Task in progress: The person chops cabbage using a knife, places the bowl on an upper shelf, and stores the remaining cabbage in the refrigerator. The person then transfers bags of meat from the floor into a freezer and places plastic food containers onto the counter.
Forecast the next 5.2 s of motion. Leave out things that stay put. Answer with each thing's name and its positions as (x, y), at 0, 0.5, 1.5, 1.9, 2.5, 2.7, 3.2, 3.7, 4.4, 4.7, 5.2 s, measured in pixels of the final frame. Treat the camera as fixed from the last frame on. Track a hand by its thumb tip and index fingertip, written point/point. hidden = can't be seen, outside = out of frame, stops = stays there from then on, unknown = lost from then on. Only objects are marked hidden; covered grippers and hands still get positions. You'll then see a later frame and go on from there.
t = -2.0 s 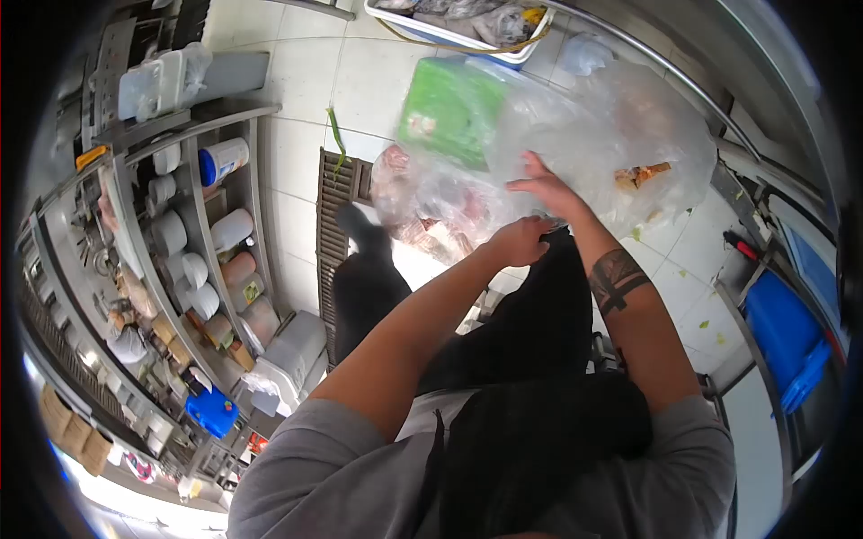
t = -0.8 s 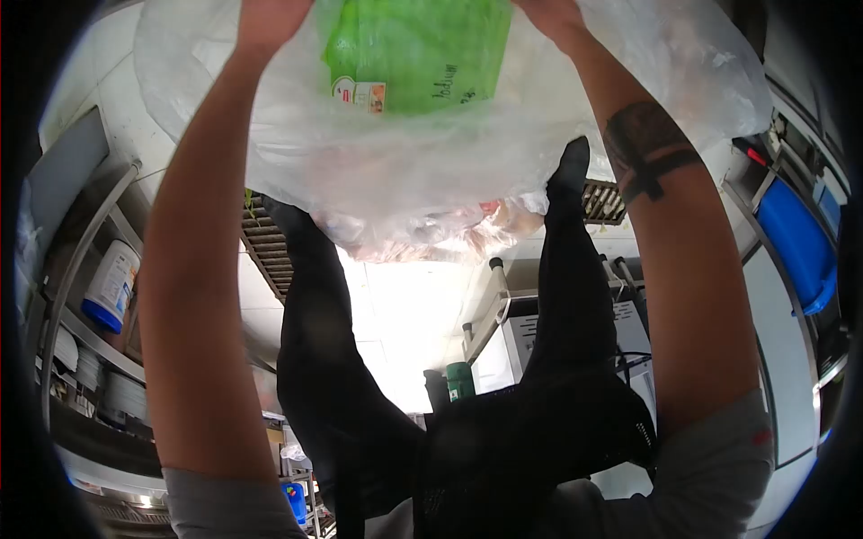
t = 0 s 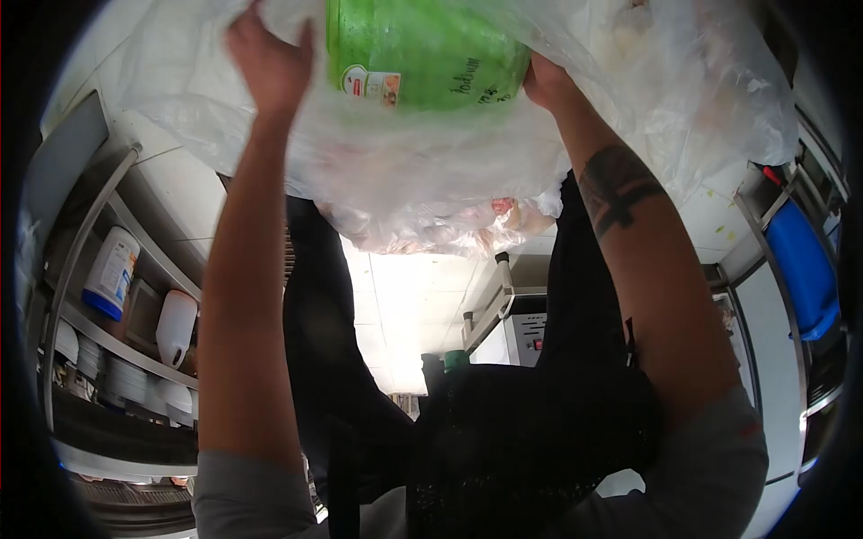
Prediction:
green-lidded food container: (425, 51) (426, 71) (431, 62) (437, 56) (473, 271) (430, 478) outside (194, 489) (191, 484) (195, 482) (200, 494)
stacked clear containers of meat: hidden hidden (426, 141) (425, 131) (492, 377) (495, 498) hidden hidden hidden hidden hidden
clear plastic bag with handwriting: (461, 67) (460, 75) (481, 71) (482, 65) (520, 280) (463, 523) outside (187, 502) (187, 493) (192, 489) (200, 510)
large translucent plastic bag: (391, 141) (414, 192) (414, 192) (414, 192) (414, 192) (414, 192) hidden hidden hidden hidden hidden
left hand: (320, 22)/(272, 2) (337, 53)/(349, 74) (287, 84)/(325, 88) (339, 20)/(371, 19) (362, 312)/(384, 283) (355, 469)/(376, 445) outside/(247, 525) (235, 507)/(229, 500) (232, 515)/(224, 502) (236, 509)/(226, 497) (245, 507)/(249, 504)
right hand: (518, 34)/(509, 28) (507, 65)/(499, 64) (559, 66)/(530, 64) (558, 71)/(525, 66) (612, 334)/(569, 306) (594, 525)/(548, 489) outside (186, 524)/(177, 507) (181, 513)/(175, 495) (188, 515)/(183, 499) (199, 516)/(196, 505)

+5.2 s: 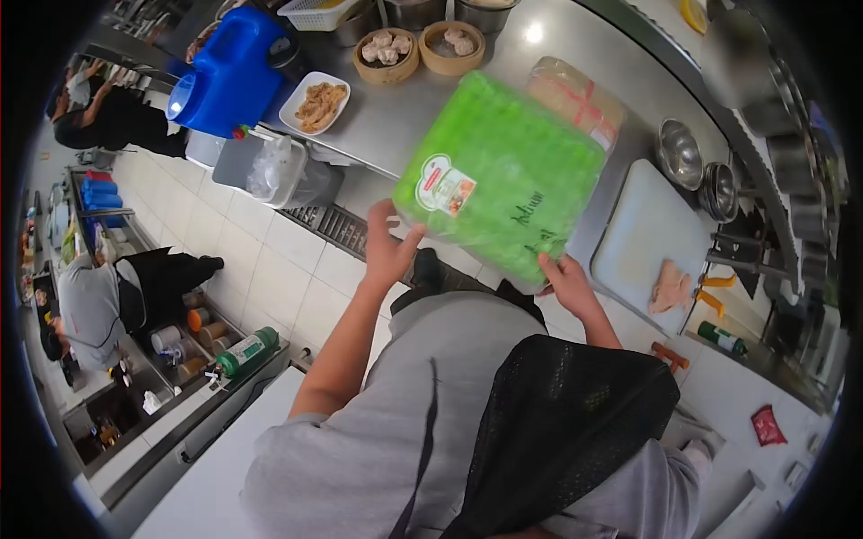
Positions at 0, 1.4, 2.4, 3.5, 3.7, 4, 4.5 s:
green-lidded food container: (502, 178) (506, 177) (504, 179) (507, 176) (511, 176) (517, 173) (519, 189)
stacked clear containers of meat: hidden hidden hidden (435, 159) (438, 162) (442, 166) (445, 182)
clear plastic bag with handwriting: (526, 199) (531, 199) (533, 199) (536, 192) (540, 189) (549, 184) (550, 199)
left hand: (416, 223)/(394, 201) (453, 108)/(460, 109) (478, 73)/(486, 98) (486, 81)/(487, 103) (490, 81)/(500, 101) (490, 78)/(504, 99) (504, 84)/(516, 106)
right hand: (544, 254)/(538, 260) (548, 233)/(560, 220) (560, 253)/(550, 242) (539, 249)/(524, 227) (546, 255)/(530, 232) (551, 256)/(530, 233) (546, 270)/(529, 250)

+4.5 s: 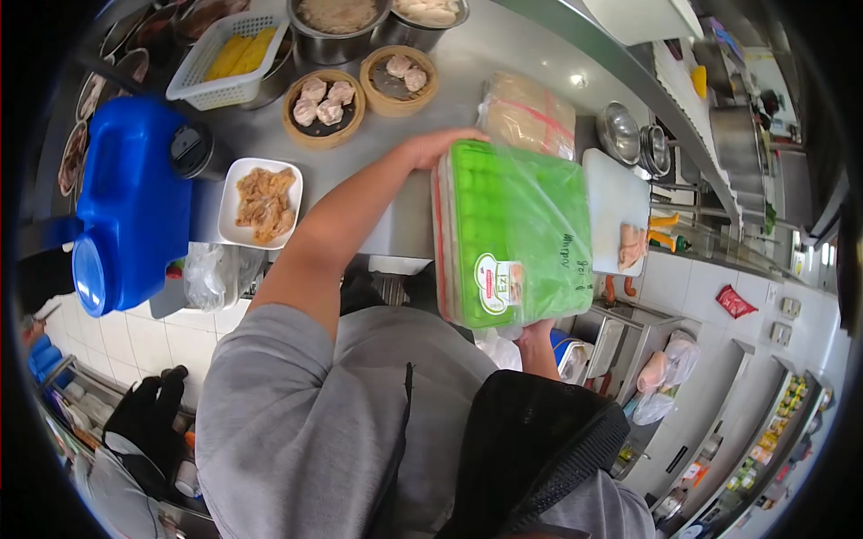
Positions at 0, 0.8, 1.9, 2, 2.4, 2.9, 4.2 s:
green-lidded food container: (518, 232) (485, 222) (472, 229) (477, 227) (470, 225) (495, 224) (346, 238)
stacked clear containers of meat: (440, 243) hidden hidden hidden hidden hidden (578, 327)
clear plastic bag with handwriting: (550, 236) (501, 229) (558, 241) (545, 235) (609, 208) (627, 212) (212, 273)
left hand: (489, 132)/(497, 147) (434, 290)/(422, 269) (458, 292)/(447, 268) (483, 298)/(459, 278) (474, 299)/(452, 271) (510, 294)/(457, 278) (207, 270)/(207, 267)
right hand: (551, 287)/(529, 273) (528, 278)/(522, 269) (576, 242)/(602, 211) (557, 240)/(568, 211) (650, 197)/(652, 188) (675, 233)/(673, 209) (325, 317)/(313, 301)

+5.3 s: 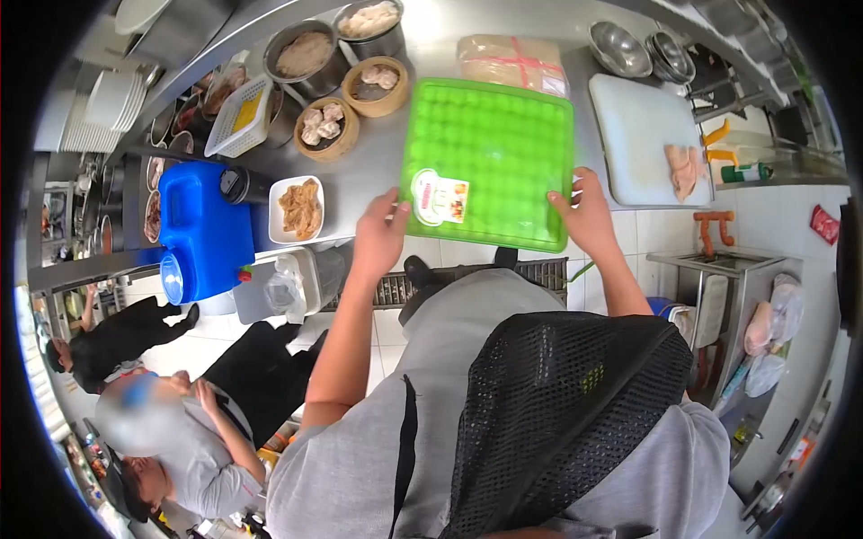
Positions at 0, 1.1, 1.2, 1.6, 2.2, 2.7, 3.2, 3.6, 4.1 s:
green-lidded food container: (488, 162) (512, 124) (529, 108) (507, 140) (502, 164) (547, 146) (569, 153) (555, 165) (484, 173)
left hand: (402, 205)/(397, 192) (439, 113)/(428, 101) (446, 76)/(439, 77) (436, 132)/(424, 130) (399, 181)/(394, 179) (420, 208)/(398, 186) (436, 225)/(413, 192) (432, 208)/(413, 190) (430, 143)/(418, 156)
right hand: (558, 192)/(575, 176) (613, 127)/(594, 133) (641, 107)/(617, 111) (600, 157)/(586, 159) (560, 178)/(569, 190) (564, 163)/(564, 174) (570, 163)/(595, 154) (585, 162)/(583, 179) (582, 163)/(581, 187)

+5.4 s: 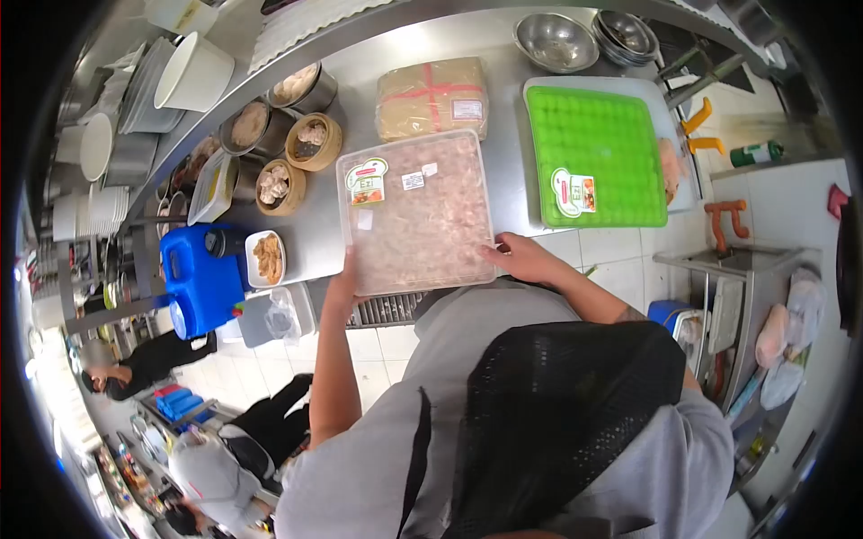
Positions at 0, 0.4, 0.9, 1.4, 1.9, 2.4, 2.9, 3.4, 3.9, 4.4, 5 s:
stacked clear containers of meat: (415, 216) (423, 220) (434, 225) (582, 173) (579, 150) (610, 147) (604, 151) (589, 162) (583, 164) (573, 169) (583, 165)
left hand: (353, 251)/(356, 262) (350, 260)/(366, 255) (358, 284)/(374, 267) (539, 212)/(528, 202) (551, 168)/(529, 175) (580, 157)/(552, 153) (564, 173)/(557, 169) (523, 172)/(524, 167) (520, 173)/(526, 176) (502, 174)/(513, 181) (518, 177)/(522, 174)
right hand: (486, 252)/(496, 244) (459, 252)/(476, 243) (504, 252)/(500, 246) (674, 206)/(653, 202) (670, 192)/(673, 206) (673, 200)/(674, 212) (680, 195)/(661, 193) (663, 225)/(648, 221) (663, 224)/(647, 227) (665, 195)/(653, 225) (666, 144)/(659, 154)

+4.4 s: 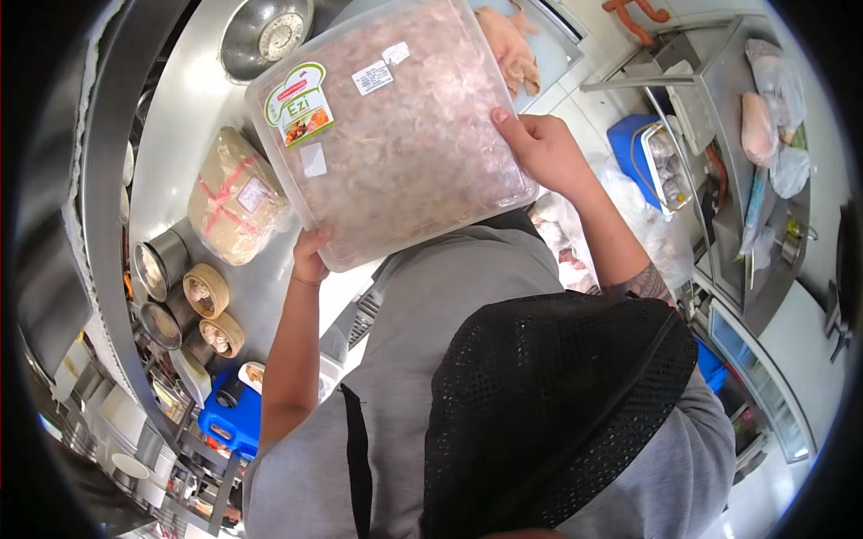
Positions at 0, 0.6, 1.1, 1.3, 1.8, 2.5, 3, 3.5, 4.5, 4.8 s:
stacked clear containers of meat: (391, 132) (398, 118) (388, 108) (382, 103) (403, 98) (403, 112) (396, 127) (413, 127) (360, 99) (354, 89)
left hand: (317, 232)/(336, 216) (328, 226)/(340, 199) (302, 181)/(333, 158) (303, 181)/(334, 156) (305, 187)/(310, 152) (306, 176)/(310, 144) (303, 175)/(319, 154) (303, 185)/(308, 146) unknown
right hand: (495, 117)/(511, 152) (455, 38)/(467, 43) (511, 128)/(486, 119) (516, 151)/(490, 127) (522, 167)/(510, 148) (480, 195)/(496, 138) (429, 216)/(470, 102) (347, 258)/(323, 172) (508, 168)/(493, 151) (509, 181)/(497, 150)

